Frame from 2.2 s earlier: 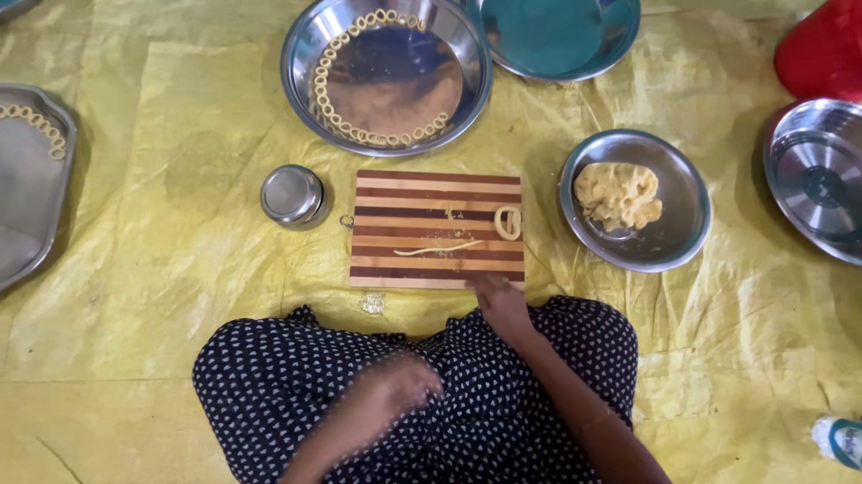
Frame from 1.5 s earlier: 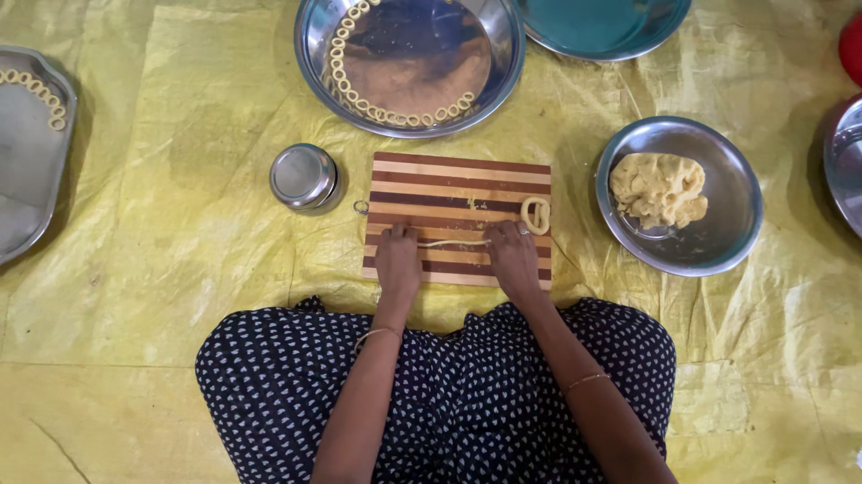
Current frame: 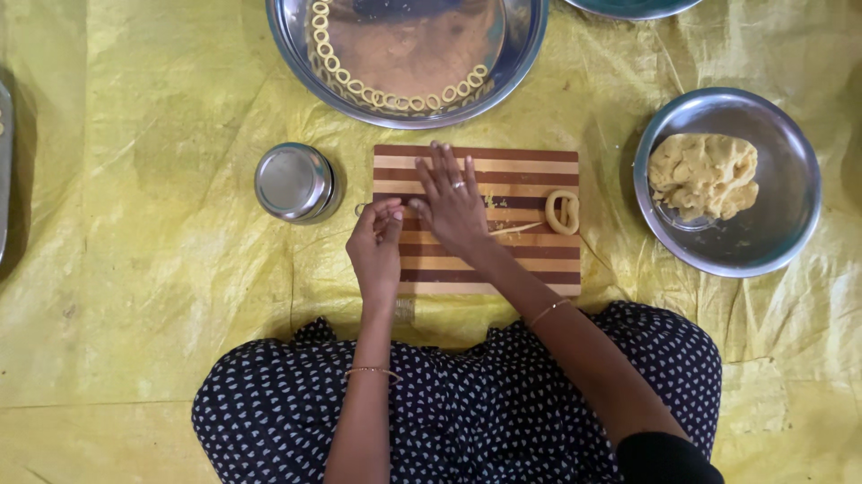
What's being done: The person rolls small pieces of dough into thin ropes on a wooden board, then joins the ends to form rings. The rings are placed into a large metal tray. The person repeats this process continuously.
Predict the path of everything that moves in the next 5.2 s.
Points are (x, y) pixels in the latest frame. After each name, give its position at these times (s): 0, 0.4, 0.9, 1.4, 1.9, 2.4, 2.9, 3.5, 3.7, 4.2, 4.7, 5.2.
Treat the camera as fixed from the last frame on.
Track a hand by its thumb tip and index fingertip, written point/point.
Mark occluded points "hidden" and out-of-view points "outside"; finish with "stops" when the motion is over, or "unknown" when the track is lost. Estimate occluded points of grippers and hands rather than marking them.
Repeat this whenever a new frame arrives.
thin dough rope: (485, 234) (487, 256) (486, 234) (480, 257) (485, 256) (490, 228) (488, 241) (480, 243) (479, 241) (477, 242) (467, 260) (460, 265)
left hand: (401, 213)/(399, 202) (404, 215)/(404, 203) (399, 214)/(401, 204) (402, 215)/(404, 204) (450, 238)/(456, 233) (461, 246)/(473, 245) (460, 237)/(465, 234) (464, 243)/(467, 237) (464, 243)/(466, 234) (461, 243)/(462, 234) (434, 216)/(438, 212) (438, 222)/(439, 216)
right hand: (410, 199)/(418, 156) (407, 246)/(414, 203) (452, 166)/(469, 128) (471, 236)/(481, 206) (471, 259)/(472, 252) (495, 237)/(491, 225) (483, 248)/(477, 233) (475, 247)/(476, 228) (475, 246)/(475, 226) (475, 244)/(475, 223) (466, 259)/(447, 256) (460, 265)/(448, 253)

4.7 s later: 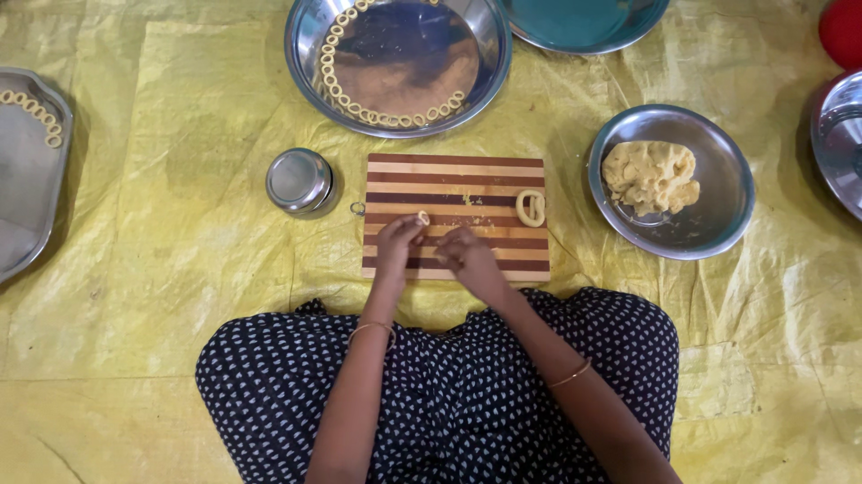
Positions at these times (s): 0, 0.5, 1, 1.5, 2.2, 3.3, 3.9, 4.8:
small dough ring: (423, 218) (426, 223) (432, 223) (435, 230) (449, 237) (457, 150) (439, 129) (445, 142)
large round steel tray: (397, 50) (397, 50) (397, 50) (397, 50) (397, 50) (398, 70) (399, 71) (393, 75)
left hand: (423, 220)/(427, 219) (426, 224)/(427, 221) (429, 227)/(434, 222) (435, 234)/(439, 231) (433, 222)/(431, 219) (363, 173)/(346, 167) stops
right hand: (450, 256)/(433, 254) (444, 261)/(433, 250) (444, 260)/(434, 249) (443, 258)/(434, 246) (453, 250)/(448, 231) (458, 162)/(457, 148) (433, 137)/(427, 123) (448, 133)/(433, 117)

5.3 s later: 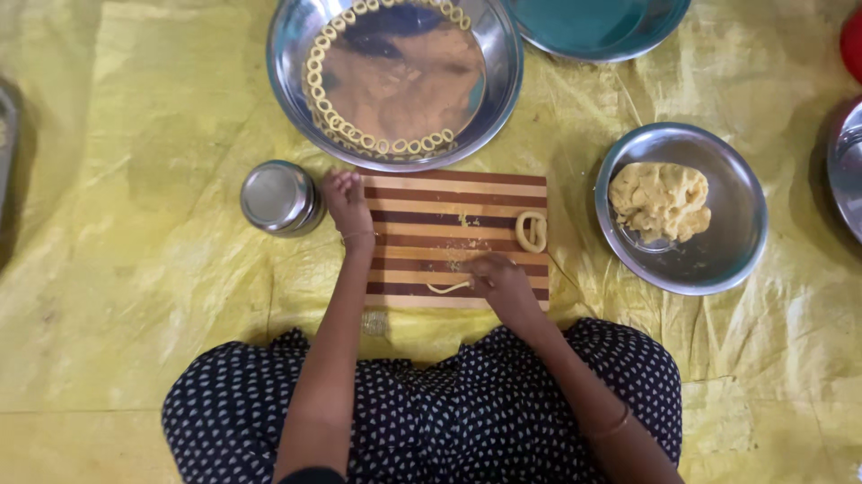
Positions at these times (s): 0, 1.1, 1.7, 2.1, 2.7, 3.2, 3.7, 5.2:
thin dough rope: (461, 285) (473, 273) (475, 265) (476, 260) (474, 284) (467, 279) (473, 277) (477, 272)
left hand: (358, 172)/(339, 163) (429, 260)/(425, 249) (418, 241)/(414, 230) (421, 232)/(413, 213) (424, 235)/(419, 219) (428, 240)/(428, 226) (422, 236)/(422, 223) (423, 237)/(422, 224)
right hand: (473, 283)/(465, 268) (495, 276)/(495, 265) (437, 279)/(447, 237) (433, 204)/(453, 170) (485, 268)/(495, 246) (451, 284)/(460, 262) (414, 334)/(431, 280) (435, 325)/(458, 275)

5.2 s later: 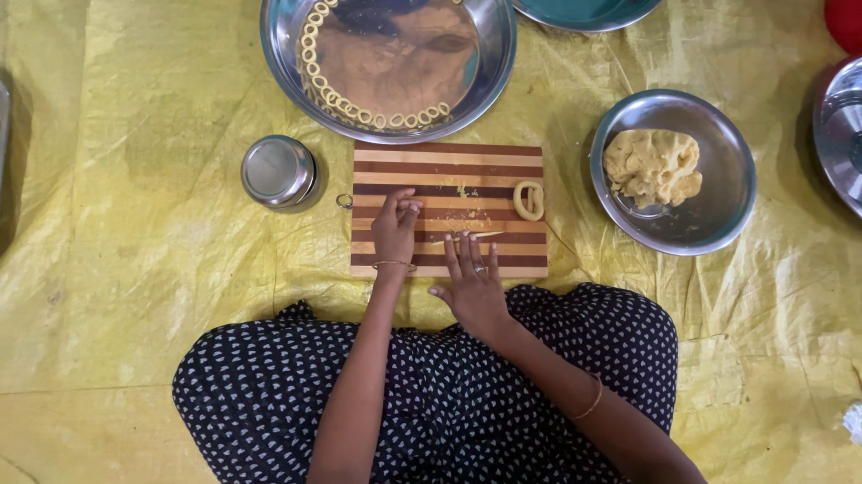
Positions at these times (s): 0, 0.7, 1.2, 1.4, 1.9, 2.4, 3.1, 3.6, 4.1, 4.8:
right hand: (431, 288)/(451, 239) (436, 277)/(463, 230) (439, 283)/(460, 238) (433, 280)/(454, 232) (440, 280)/(463, 233) (442, 260)/(469, 215) (432, 266)/(457, 218) (423, 277)/(443, 228) (413, 312)/(421, 259) (418, 278)/(423, 238)

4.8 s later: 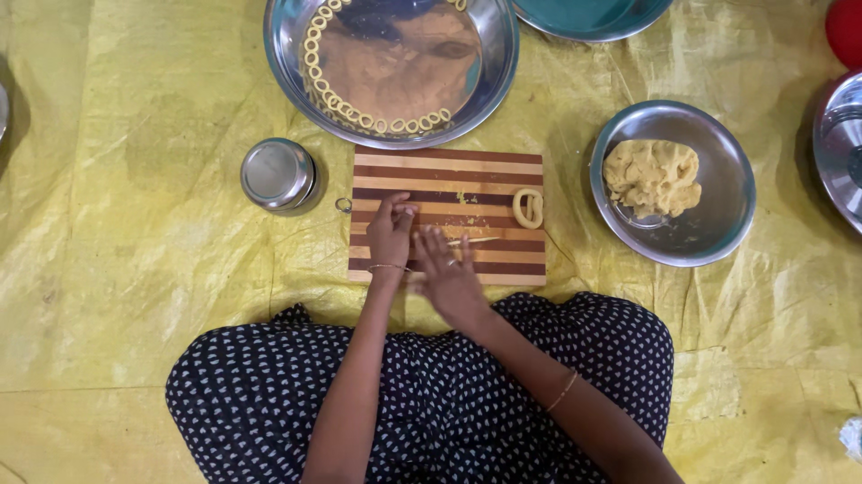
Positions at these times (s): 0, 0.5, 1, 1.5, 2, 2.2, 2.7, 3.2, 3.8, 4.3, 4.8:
thin dough rope: (457, 242) (456, 242) (467, 222) (469, 216) (454, 239) (453, 238) (453, 238) (453, 241) (440, 257) (440, 259) (448, 254)
small dough ring: hidden hidden hidden hidden hidden hidden hidden hidden (414, 209) (422, 214) (437, 226)
left hand: (409, 210)/(409, 196) (422, 213)/(423, 199) (442, 233)/(448, 236) (445, 237)/(448, 235) (443, 232)/(444, 224) (445, 234)/(447, 227) (447, 238)/(449, 230) (439, 234)/(440, 227) (418, 214)/(417, 210) (420, 216)/(421, 212) (436, 221)/(442, 221)
right hand: (414, 281)/(420, 241) (458, 245)/(460, 240) (475, 228)/(473, 219) (480, 224)/(477, 218) (454, 242)/(454, 230) (454, 242)/(456, 229) (456, 243)/(459, 229) (455, 242)/(458, 228) (443, 256)/(432, 245) (442, 250)/(436, 243) (448, 240)/(447, 226)

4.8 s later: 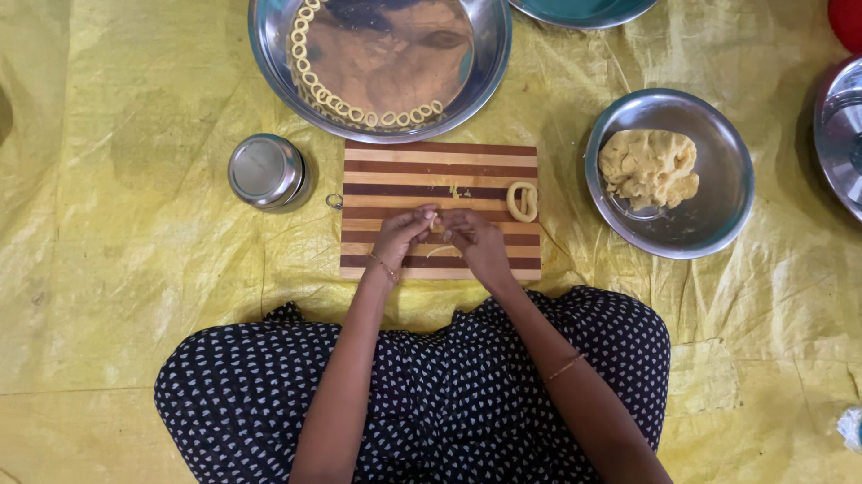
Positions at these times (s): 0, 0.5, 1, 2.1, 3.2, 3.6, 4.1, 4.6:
small dough ring: (434, 219) (436, 218) (445, 226) (450, 158) (442, 111) (444, 111) (443, 109) (446, 100)
left hand: (433, 214)/(439, 213) (433, 214)/(439, 212) (442, 233)/(445, 228) (419, 216)/(424, 208) (413, 218)/(419, 209) (414, 217)/(420, 208) (415, 216)/(421, 209) (416, 209)/(423, 202)
right hand: (446, 233)/(444, 218) (443, 235)/(441, 219) (452, 237)/(445, 213) (450, 168)/(446, 149) (440, 117)/(435, 106) (449, 106)/(441, 107) (450, 114)/(441, 107) (475, 158)/(475, 150)

